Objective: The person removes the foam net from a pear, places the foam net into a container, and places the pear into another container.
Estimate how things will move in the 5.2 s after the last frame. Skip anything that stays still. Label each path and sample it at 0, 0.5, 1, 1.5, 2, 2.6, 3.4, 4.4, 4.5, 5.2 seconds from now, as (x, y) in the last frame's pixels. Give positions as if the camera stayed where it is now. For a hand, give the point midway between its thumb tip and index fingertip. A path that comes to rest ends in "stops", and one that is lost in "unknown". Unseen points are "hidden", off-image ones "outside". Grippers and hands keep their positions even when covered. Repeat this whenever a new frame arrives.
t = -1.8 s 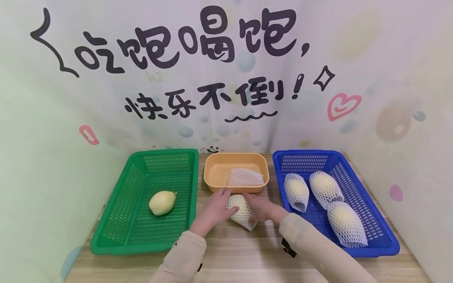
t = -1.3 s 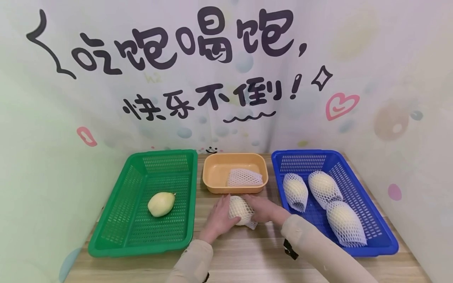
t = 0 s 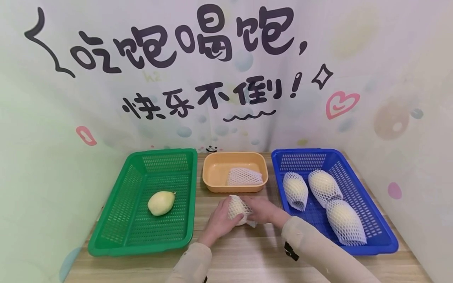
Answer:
pale yellow pear: (237, 211) (236, 214) (237, 215) (238, 214) (238, 215) (238, 216) (236, 218) (233, 217) (233, 217) (220, 197)
white foam net: (240, 211) (238, 213) (240, 214) (241, 213) (242, 215) (241, 216) (241, 216) (248, 215) (250, 215) (246, 191)
left hand: (235, 203) (226, 206) (234, 211) (236, 210) (237, 210) (236, 212) (236, 211) (237, 212) (237, 212) (224, 193)
right hand: (243, 207) (242, 210) (244, 210) (247, 208) (245, 208) (243, 208) (242, 209) (252, 203) (253, 202) (256, 182)

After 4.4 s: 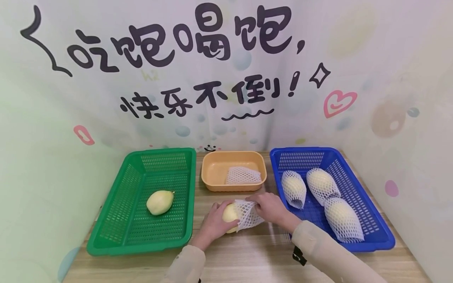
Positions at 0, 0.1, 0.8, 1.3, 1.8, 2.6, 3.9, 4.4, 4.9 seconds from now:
pale yellow pear: (232, 216) (232, 216) (219, 196) (201, 184) (184, 179) (180, 177) (179, 189) (179, 194) (179, 199)
white foam net: (247, 214) (248, 213) (244, 190) (243, 177) (240, 163) (239, 145) (232, 145) (229, 152) (230, 169)
left hand: (236, 211) (235, 210) (222, 192) (204, 180) (188, 175) (183, 173) (184, 186) (183, 191) (184, 195)
right hand: (251, 202) (252, 200) (254, 180) (254, 168) (251, 156) (250, 141) (242, 141) (238, 149) (237, 163)

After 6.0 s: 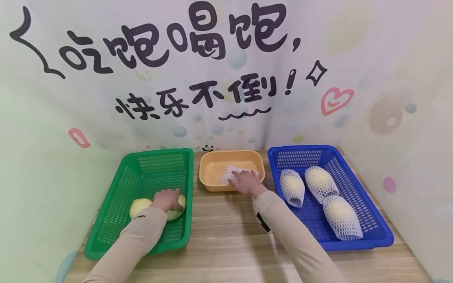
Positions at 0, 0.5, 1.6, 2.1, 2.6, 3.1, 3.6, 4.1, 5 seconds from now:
pale yellow pear: (176, 207) (171, 216) (176, 213) stops
left hand: (181, 200) (181, 196) (203, 166) (205, 171) (204, 174) (205, 176) stops
right hand: (230, 176) (232, 168) (259, 153) (278, 151) (299, 156) (309, 168) (319, 184) (326, 196) (327, 206)

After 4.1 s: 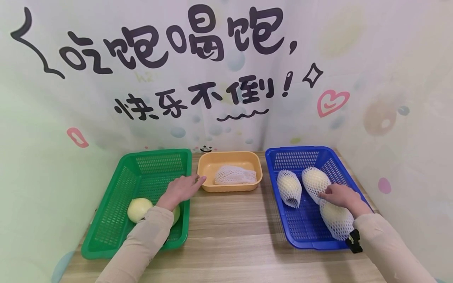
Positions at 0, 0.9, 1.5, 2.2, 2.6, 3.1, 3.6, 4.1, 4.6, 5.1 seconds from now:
pale yellow pear: (335, 214) (334, 213) (333, 213) (332, 212) (333, 213) (333, 213) (332, 213) (335, 211) (340, 203) (324, 187)
white foam net: (338, 219) (337, 220) (336, 220) (335, 220) (335, 221) (335, 220) (335, 221) (339, 218) (345, 211) (330, 194)
right hand: (322, 196) (323, 206) (324, 212) (322, 213) (323, 213) (323, 212) (322, 212) (323, 206) (327, 197) (314, 183)

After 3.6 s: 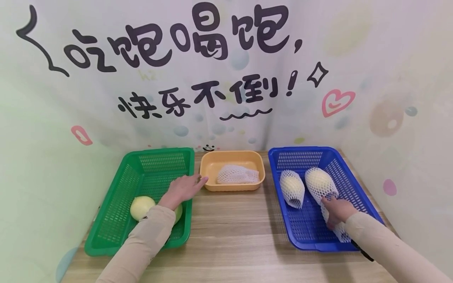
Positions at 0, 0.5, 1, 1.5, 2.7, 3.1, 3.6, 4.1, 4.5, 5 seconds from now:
pale yellow pear: (336, 215) (339, 212) (344, 205) (328, 188) (297, 172) (282, 172) (268, 175) (252, 182) (242, 187) (235, 195)
white foam net: (339, 222) (343, 220) (349, 212) (333, 195) (300, 178) (285, 178) (271, 180) (255, 186) (244, 190) (237, 198)
right hand: (325, 213) (326, 207) (330, 199) (318, 184) (289, 169) (274, 169) (260, 174) (244, 181) (236, 187) (230, 196)

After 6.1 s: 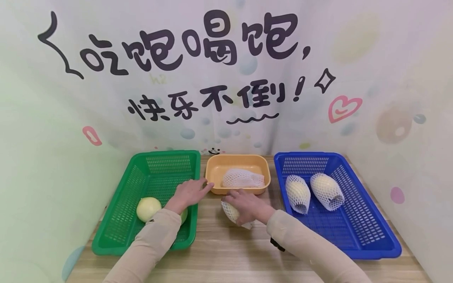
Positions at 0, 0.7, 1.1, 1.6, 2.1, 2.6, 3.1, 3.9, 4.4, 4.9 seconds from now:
left hand: (209, 183) (209, 183) (209, 183) (209, 183) (212, 184) (226, 194) (227, 199) (234, 205) (236, 206) (232, 203)
right hand: (228, 211) (229, 214) (229, 216) (230, 214) (239, 209) (241, 211) (238, 209) (241, 210) (244, 210) (251, 213)

